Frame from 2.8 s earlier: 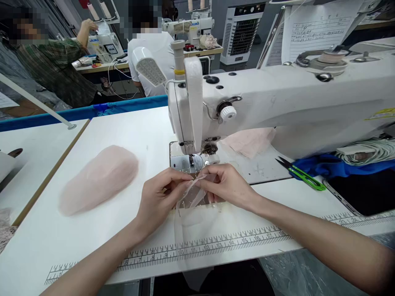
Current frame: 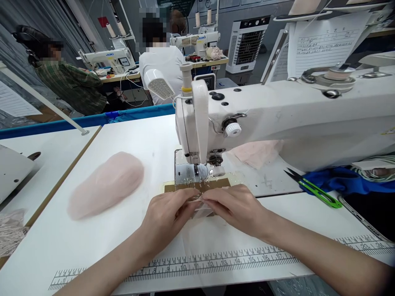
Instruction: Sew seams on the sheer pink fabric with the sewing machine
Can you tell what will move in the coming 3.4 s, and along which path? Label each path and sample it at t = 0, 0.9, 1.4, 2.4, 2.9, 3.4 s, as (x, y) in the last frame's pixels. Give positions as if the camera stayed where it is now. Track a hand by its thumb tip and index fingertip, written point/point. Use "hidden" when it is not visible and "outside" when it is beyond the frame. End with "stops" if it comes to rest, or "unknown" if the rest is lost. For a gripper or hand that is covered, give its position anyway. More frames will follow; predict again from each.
sheer pink fabric piece: (199, 226) (195, 230) (200, 220) (204, 205) (204, 202) (204, 200)
left hand: (195, 202)/(199, 194) (203, 210)/(202, 217) (195, 199)/(201, 196) (198, 194)/(202, 183) (198, 192)/(202, 181) (197, 191)/(200, 179)
right hand: (209, 197)/(204, 200) (208, 204)/(211, 214) (205, 186)/(202, 189) (208, 184)/(203, 176) stops

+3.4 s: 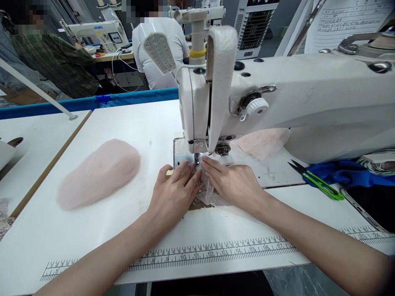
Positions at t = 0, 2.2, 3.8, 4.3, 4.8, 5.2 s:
sheer pink fabric piece: (205, 191) (208, 183) (208, 182) (207, 181) (208, 177) (207, 171)
left hand: (198, 182)/(202, 170) (196, 182)/(200, 173) (196, 183)/(202, 174) (201, 197)/(199, 182) (199, 182)/(198, 187) (193, 172)/(200, 177)
right hand: (211, 173)/(204, 164) (201, 161)/(200, 162) unknown

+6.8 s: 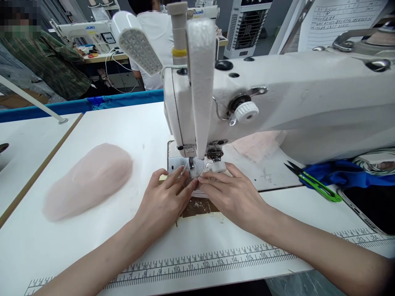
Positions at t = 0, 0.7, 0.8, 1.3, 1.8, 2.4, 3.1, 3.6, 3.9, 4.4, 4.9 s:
sheer pink fabric piece: (195, 177) (195, 174) (195, 173) (195, 172) (194, 171) (194, 170) (193, 182) (187, 176) (185, 173) (185, 170) (183, 168)
left hand: (189, 189)/(198, 180) (192, 190)/(198, 179) (193, 192)/(199, 181) (192, 188)/(196, 176) (192, 184)/(197, 174) (192, 184)/(197, 173) (185, 182)/(179, 176) (182, 179)/(187, 169) (190, 184)/(193, 173) (199, 191)/(193, 172) (199, 190)/(194, 172)
right hand: (213, 184)/(203, 189) (208, 180)/(197, 178) (208, 180)/(198, 177) (208, 179)/(197, 176) (208, 175)/(200, 176) (202, 178)/(199, 174) (226, 171)/(215, 178) (210, 186)/(197, 182) (215, 179)/(202, 180) (211, 176)/(200, 167) (212, 176)/(200, 171)

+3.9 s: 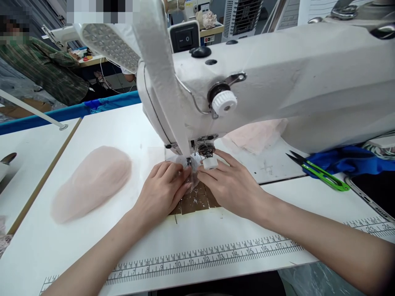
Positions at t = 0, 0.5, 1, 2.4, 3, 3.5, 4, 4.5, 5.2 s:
sheer pink fabric piece: (182, 170) (182, 167) (179, 166) (184, 170) (187, 173) (180, 168) (177, 167) stops
left hand: (187, 181)/(191, 170) (196, 188)/(191, 169) (196, 187)/(191, 168) (191, 167)/(189, 168) (187, 176)/(192, 173) (185, 188)/(194, 177) (185, 188)/(195, 176) (186, 184)/(193, 172) (189, 197)/(194, 184)
right hand: (211, 175)/(200, 176) (208, 172)/(197, 163) (210, 171)/(197, 167) (194, 166)/(192, 166) (197, 174)/(195, 176) (204, 180)/(196, 183) (203, 179)/(195, 180) (203, 172)/(195, 176) (199, 184)/(193, 179)

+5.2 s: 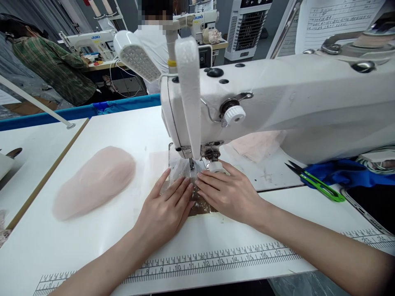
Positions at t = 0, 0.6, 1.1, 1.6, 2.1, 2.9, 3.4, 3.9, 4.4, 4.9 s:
sheer pink fabric piece: (180, 169) (177, 165) (176, 164) (164, 165) outside (64, 187) (98, 179) (83, 190) stops
sheer pink fabric piece: hidden hidden hidden hidden hidden hidden hidden hidden (243, 149) (254, 146)
left hand: (192, 200)/(197, 187) (190, 191)/(193, 177) (190, 183)/(191, 168) (167, 174)/(172, 173) (109, 214)/(127, 217) (72, 149)/(79, 151) (96, 154)/(99, 151) (81, 177)/(84, 174) (215, 198)/(221, 197) (210, 197)/(212, 195)
right hand: (202, 187)/(196, 182) (198, 179)/(197, 175) (200, 177)/(197, 172) (204, 178)/(197, 173) (127, 234)/(123, 239) (101, 165)/(102, 165) (129, 162)/(123, 156) (200, 198)/(191, 202) (257, 145)/(243, 141) (233, 144)/(228, 146)

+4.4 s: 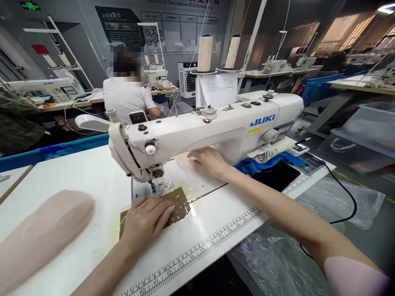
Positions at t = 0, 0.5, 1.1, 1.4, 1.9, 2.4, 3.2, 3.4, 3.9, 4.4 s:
sheer pink fabric piece: (190, 165) (193, 162) (169, 214) (173, 252) (148, 257) (150, 261) (141, 266) (140, 276) (146, 259) (165, 252)
left hand: (168, 207)/(173, 205) (164, 208)/(167, 206) (168, 219)/(168, 233) (165, 225)/(155, 245) (154, 217)/(150, 229) (160, 215)/(154, 225) (142, 217)/(138, 223) (151, 215)/(142, 218) (152, 213)/(148, 202) (152, 206)/(151, 202)
right hand: (197, 160)/(189, 159) (180, 163)/(178, 165) (167, 224)/(169, 215) (173, 242)/(178, 235) (156, 245)/(162, 235) (149, 234)/(158, 238) (146, 220)/(153, 219) (144, 208)/(153, 208) (147, 219)/(158, 216) (154, 210)/(160, 209)

